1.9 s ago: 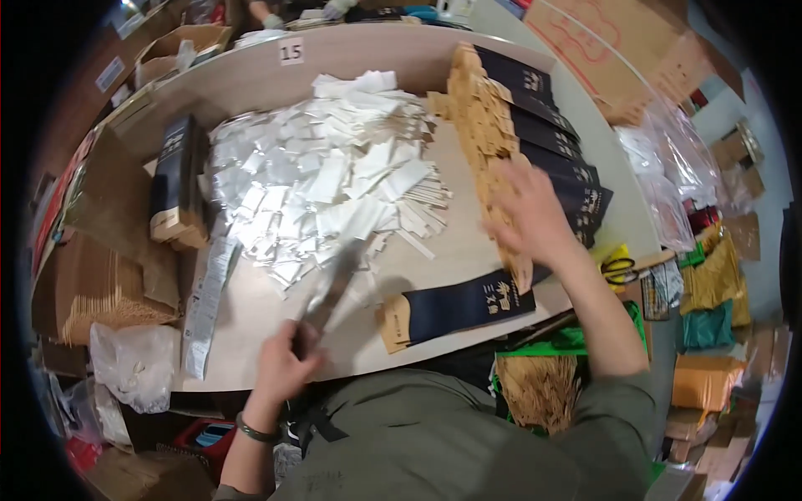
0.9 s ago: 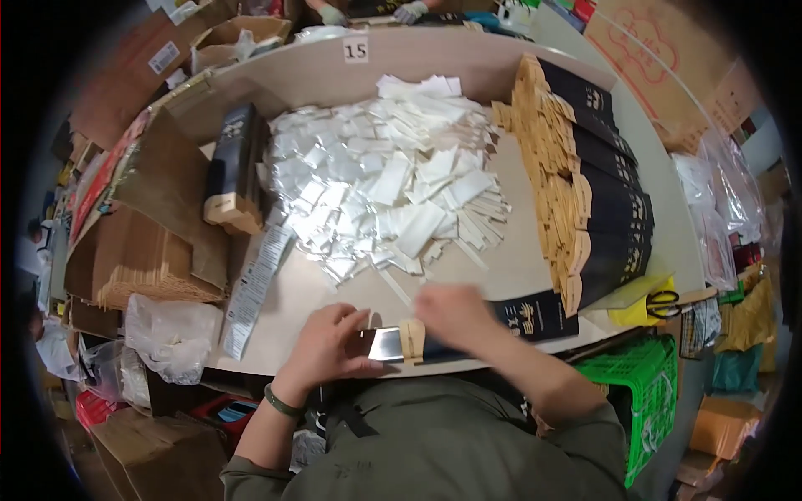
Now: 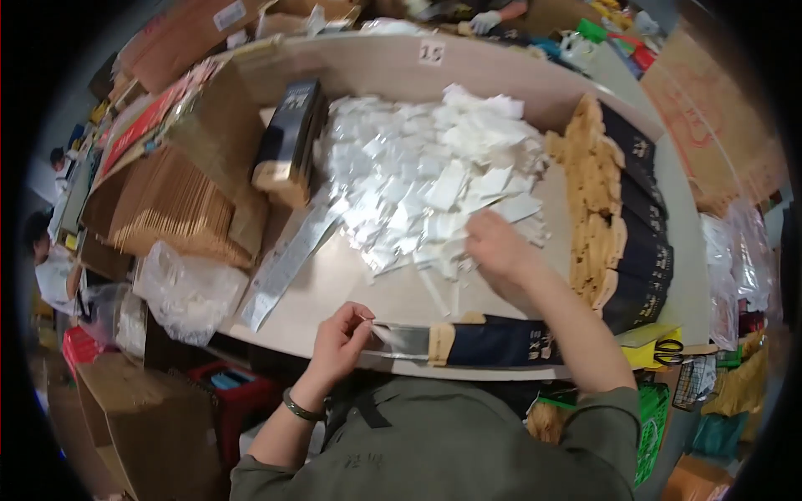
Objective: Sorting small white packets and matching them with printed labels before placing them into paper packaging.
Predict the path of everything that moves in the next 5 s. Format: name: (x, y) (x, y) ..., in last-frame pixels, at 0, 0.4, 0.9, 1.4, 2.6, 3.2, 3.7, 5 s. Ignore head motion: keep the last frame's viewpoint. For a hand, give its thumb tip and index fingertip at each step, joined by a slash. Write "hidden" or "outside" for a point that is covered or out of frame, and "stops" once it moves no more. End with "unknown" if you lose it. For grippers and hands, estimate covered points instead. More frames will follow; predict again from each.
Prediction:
navy and tan paper sleeve: (499, 344) (499, 344) (499, 344) (499, 344) (519, 345) (513, 358) (533, 358) hidden
small clear packet: (373, 324) (359, 361) (353, 369) (388, 330) hidden hidden hidden hidden
white napkin and toothpick packet: (469, 229) (461, 270) (489, 273) (484, 264) (396, 336) (411, 326) hidden hidden
wooden chopsticks: hidden hidden hidden hidden (160, 185) (410, 334) hidden hidden
left hand: (368, 323)/(369, 321) (366, 359)/(357, 352) (343, 368)/(348, 357) (394, 332)/(380, 314) (163, 238)/(169, 240) (407, 342)/(407, 333) (386, 348)/(393, 328) (426, 316)/(431, 293)
right hand: (477, 251)/(478, 245) (478, 286)/(478, 279) (497, 281)/(496, 276) (503, 266)/(504, 263) (429, 347)/(436, 333) (434, 365)/(438, 342) (440, 368)/(436, 359) (530, 240)/(534, 240)

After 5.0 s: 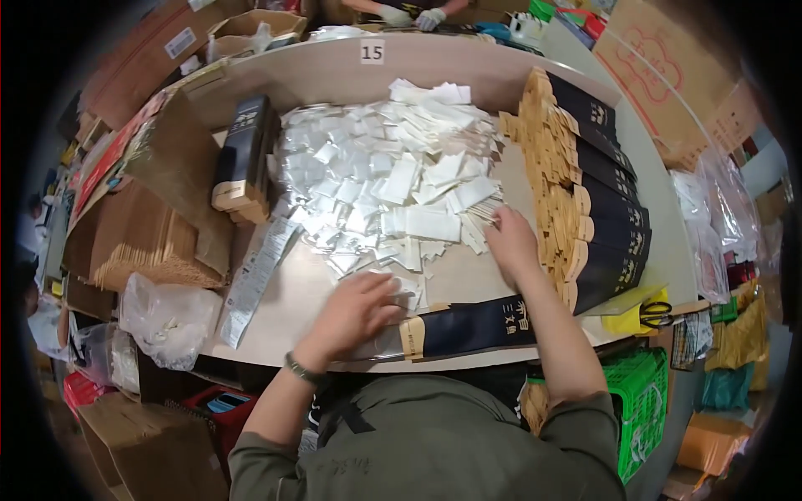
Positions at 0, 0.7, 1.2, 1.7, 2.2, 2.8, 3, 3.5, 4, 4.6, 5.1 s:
metal scoop: (382, 342) (382, 342) (382, 342) (382, 342) (382, 342) (382, 342) (382, 342) (382, 342) (370, 286) (389, 323) (351, 341)
navy and tan paper sleeve: (474, 327) (474, 327) (474, 327) (474, 327) (474, 327) (460, 325) (456, 336) (458, 336) hidden hidden hidden
navy and tan paper sleeve: hidden hidden hidden hidden hidden hidden hidden hidden (501, 322) (500, 320) (464, 332)
small clear packet: hidden (319, 213) (365, 343) (362, 342) hidden hidden hidden hidden hidden hidden hidden
white napkin and toothpick packet: (403, 288) (403, 288) (403, 288) (368, 299) (369, 339) (367, 338) (366, 339) hidden hidden hidden hidden
wooden chopsticks: hidden hidden hidden hidden (134, 228) (352, 344) (367, 342) hidden hidden hidden hidden
left hand: (394, 312)/(396, 288) (318, 240)/(317, 217) (357, 344)/(349, 331) (159, 230)/(158, 225) (137, 246)/(135, 241) (305, 351)/(304, 353) (345, 342)/(341, 339) (389, 330)/(389, 316) (359, 346)/(344, 328) (360, 361)/(354, 324) (360, 321)/(348, 285)
right hand: (491, 222)/(496, 221) (507, 249)/(512, 244) (434, 273)/(437, 270) (391, 310)/(397, 304) (389, 339)/(392, 335) (419, 359)/(419, 335) (410, 366)/(415, 345) (408, 359)/(400, 330) (564, 221)/(569, 212) (427, 327)/(442, 330) (463, 281)/(467, 272)

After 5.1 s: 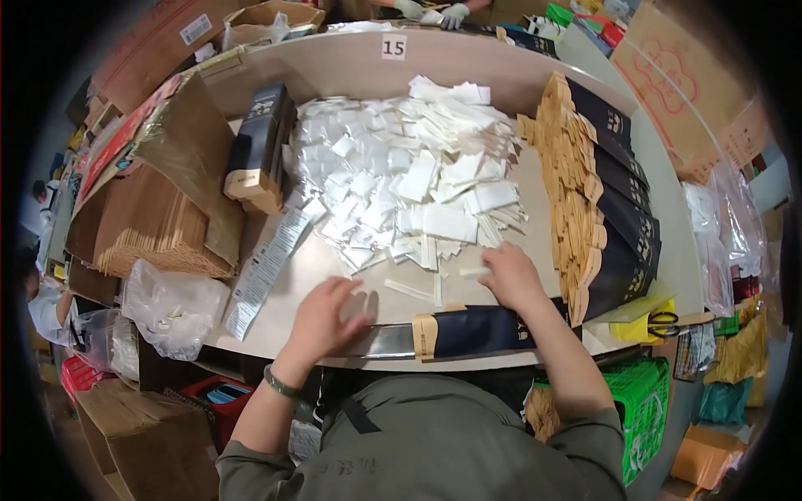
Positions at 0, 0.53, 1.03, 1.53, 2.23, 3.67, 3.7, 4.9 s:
metal scoop: (382, 341) (382, 341) (382, 341) (382, 341) (382, 341) (485, 346) (475, 340) (379, 351)
navy and tan paper sleeve: hidden hidden hidden hidden hidden (472, 322) (468, 319) (489, 319)
small clear packet: hidden (353, 220) (374, 340) hidden hidden hidden hidden hidden
white napkin and toothpick packet: hidden (444, 227) (402, 281) (361, 340) (373, 338) hidden hidden hidden
left hand: (372, 319)/(362, 282) (353, 230)/(343, 231) (363, 340)/(343, 314) (175, 200)/(175, 199) (294, 343)/(292, 340) (446, 398)/(449, 369) (440, 395)/(443, 365) (347, 377)/(351, 334)
right hand: (476, 283)/(481, 275) (463, 234)/(465, 236) (411, 296)/(415, 294) (377, 345)/(384, 338) (431, 363)/(436, 343) (471, 359)/(461, 323) (477, 362)/(468, 323) (408, 337)/(418, 340)

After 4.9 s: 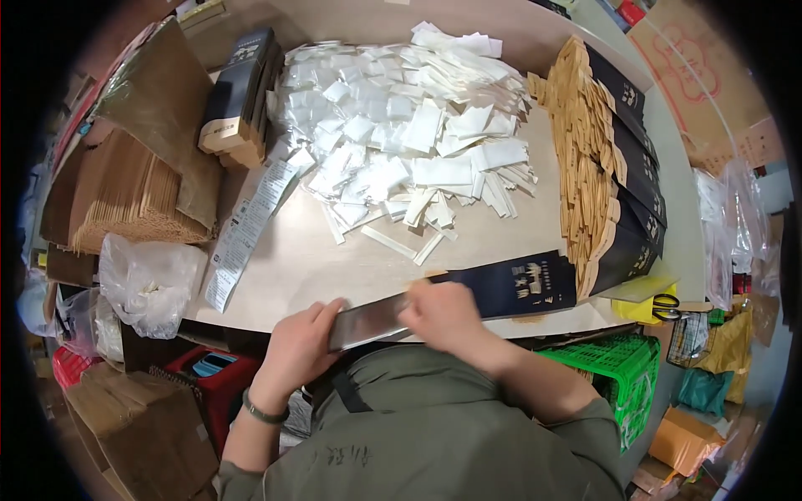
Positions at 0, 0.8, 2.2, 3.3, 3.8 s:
metal scoop: (373, 321) (346, 308) (346, 308) (378, 286) (441, 291)
navy and tan paper sleeve: (495, 288) (469, 295) (485, 296) (546, 252) hidden
navy and tan paper sleeve: hidden hidden hidden (468, 316) (517, 291)
white napkin and toothpick packet: hidden (432, 207) (344, 305) hidden hidden
left hand: (339, 349)/(343, 302) (337, 235)/(337, 225) (236, 314)/(241, 313) (335, 304)/(321, 279) (394, 342)/(393, 317)
right hand: (405, 305)/(416, 308) (453, 210)/(455, 207) (395, 324)/(392, 296) (464, 264)/(473, 259) (435, 318)/(442, 296)

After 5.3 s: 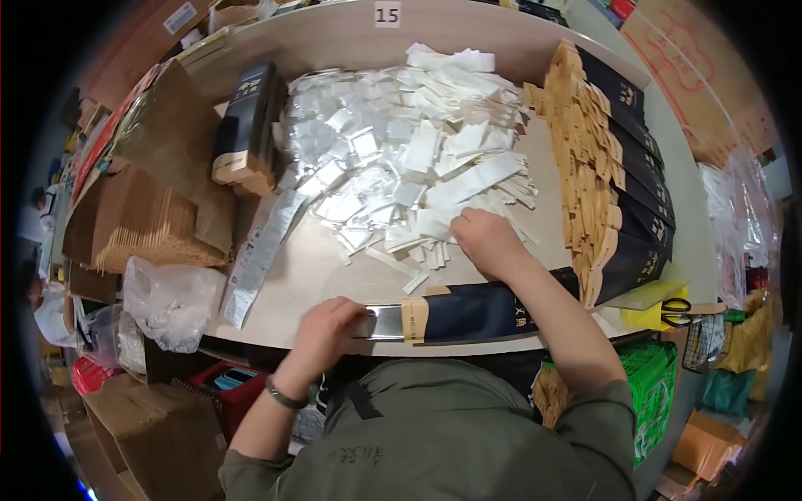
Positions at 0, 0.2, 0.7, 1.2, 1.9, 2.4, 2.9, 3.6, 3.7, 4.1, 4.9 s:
metal scoop: (380, 322) (380, 322) (380, 322) (380, 322) (380, 322) (388, 275) (391, 299) (368, 315) stops
navy and tan paper sleeve: (479, 313) (479, 313) (479, 313) (482, 311) (491, 325) hidden hidden hidden hidden hidden hidden
navy and tan paper sleeve: hidden hidden hidden hidden (487, 312) (487, 312) (500, 302) (486, 314) stops
white napkin and toothpick packet: (439, 223) (437, 221) (360, 321) (363, 319) hidden hidden hidden hidden hidden hidden hidden
white napkin and toothpick packet: hidden hidden (454, 224) (454, 224) (454, 224) (454, 224) (454, 224) (454, 224) (454, 224) (452, 224) (356, 324)
left hand: (353, 319)/(363, 307) (337, 311)/(333, 292) (156, 210)/(156, 202) (264, 322)/(265, 319) (401, 342)/(391, 305) (377, 343)/(363, 321) (364, 339)/(350, 306) (413, 211)/(397, 187) (415, 205)/(401, 187) (369, 256)/(366, 259) (151, 214)/(148, 209)
right hand: (460, 236)/(463, 232) (460, 230)/(466, 230) (386, 324)/(391, 319) (416, 342)/(416, 320) (417, 337)/(409, 311) (558, 237)/(570, 226) (424, 316)/(441, 312) (517, 232)/(526, 230) (519, 237)/(526, 237) (469, 234)/(474, 234) (389, 326)/(391, 322)

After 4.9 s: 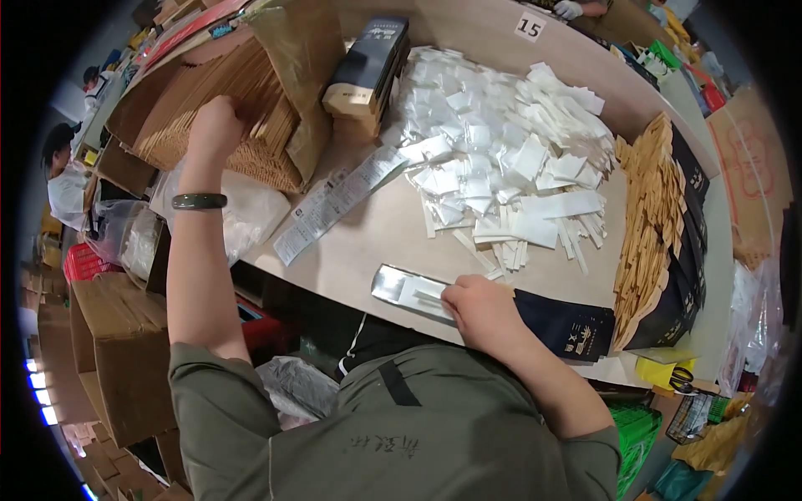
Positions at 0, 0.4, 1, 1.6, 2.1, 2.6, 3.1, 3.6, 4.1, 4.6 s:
metal scoop: (411, 292) (411, 292) (411, 292) (444, 300) (507, 352) (423, 313) (406, 297) stops
navy and tan paper sleeve: (545, 323) (551, 326) (539, 344) (589, 320) hidden hidden hidden hidden hidden hidden
navy and tan paper sleeve: hidden hidden (562, 314) (566, 318) (569, 322) (567, 320) (542, 319) stops
white napkin and toothpick packet: hidden hidden (536, 232) (536, 232) (536, 232) (536, 232) (536, 232) (529, 224) (413, 281) (414, 292)
wooden chopsticks: hidden (217, 96) (450, 303) hidden hidden hidden hidden hidden hidden hidden
left hand: (241, 112)/(237, 106) (213, 129)/(216, 126) (428, 295)/(429, 284) (421, 297)/(423, 272) (463, 364)/(475, 340) (417, 332)/(432, 286) (442, 198)/(447, 183) (407, 278)/(399, 279) (314, 184)/(306, 179) (233, 109)/(236, 101)
right hand: (449, 308)/(452, 306) (469, 313)/(474, 298) (460, 335)/(471, 314) (523, 304)/(535, 306) (492, 333)/(503, 305) (467, 306)/(474, 307) (577, 274)/(585, 277) (541, 238)/(547, 238) (441, 294)/(451, 289) (442, 306)/(449, 293)

